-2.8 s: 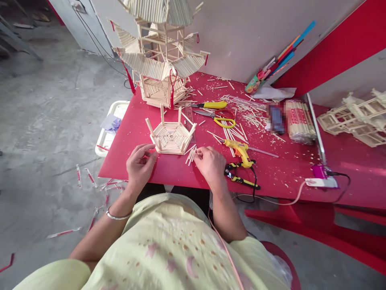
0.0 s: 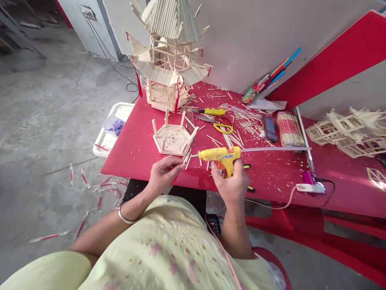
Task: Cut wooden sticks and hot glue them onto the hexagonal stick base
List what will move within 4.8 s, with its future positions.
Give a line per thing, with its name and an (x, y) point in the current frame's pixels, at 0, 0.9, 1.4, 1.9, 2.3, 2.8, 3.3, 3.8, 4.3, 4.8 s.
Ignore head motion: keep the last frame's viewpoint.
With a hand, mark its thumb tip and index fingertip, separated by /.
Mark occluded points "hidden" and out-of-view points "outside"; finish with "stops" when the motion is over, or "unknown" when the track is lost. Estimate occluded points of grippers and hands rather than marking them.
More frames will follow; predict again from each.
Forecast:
yellow hot glue gun: (223, 156) (221, 157) (216, 161) (234, 153) (237, 156) stops
short wooden stick: (186, 159) (188, 158) (178, 158) stops
left hand: (185, 166)/(184, 166) (182, 162)/(179, 163) (179, 158)/(173, 159) (177, 160)/(172, 161) (177, 158)/(172, 160) stops
right hand: (214, 164)/(224, 164) (219, 166)/(223, 164) (216, 170)/(218, 172) (230, 160)/(239, 161) (200, 138)/(194, 143) (194, 135)/(189, 142) (193, 135)/(189, 141) (194, 135)/(189, 140) (194, 135)/(189, 140) (197, 133)/(192, 146)

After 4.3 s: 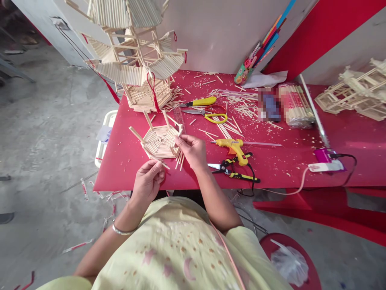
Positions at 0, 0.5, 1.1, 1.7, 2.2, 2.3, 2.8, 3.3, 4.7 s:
short wooden stick: (162, 163) (161, 163) (161, 165) (145, 160) (161, 163) (161, 165) (168, 158) stops
left hand: (161, 163)/(159, 165) (161, 163)/(159, 165) (159, 164)/(158, 168) (149, 162)/(150, 166) (147, 161)/(142, 154) (150, 160)/(145, 147) (158, 158)/(156, 151) (163, 164)/(157, 152) (162, 161)/(158, 152)
right hand: (176, 136)/(174, 142) (179, 133)/(177, 147) (185, 145)/(181, 148) (149, 164)/(151, 170) (165, 159)/(167, 164) (165, 160)/(167, 164) (171, 152)/(174, 154) (171, 150)/(174, 154) (171, 147)/(173, 151)

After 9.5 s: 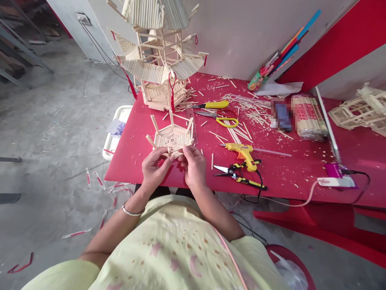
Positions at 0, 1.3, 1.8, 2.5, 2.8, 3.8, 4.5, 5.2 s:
hexagonal stick base with posts: (173, 140) (177, 140) (176, 140) (175, 140) (175, 140) (175, 140) (176, 140) (183, 140)

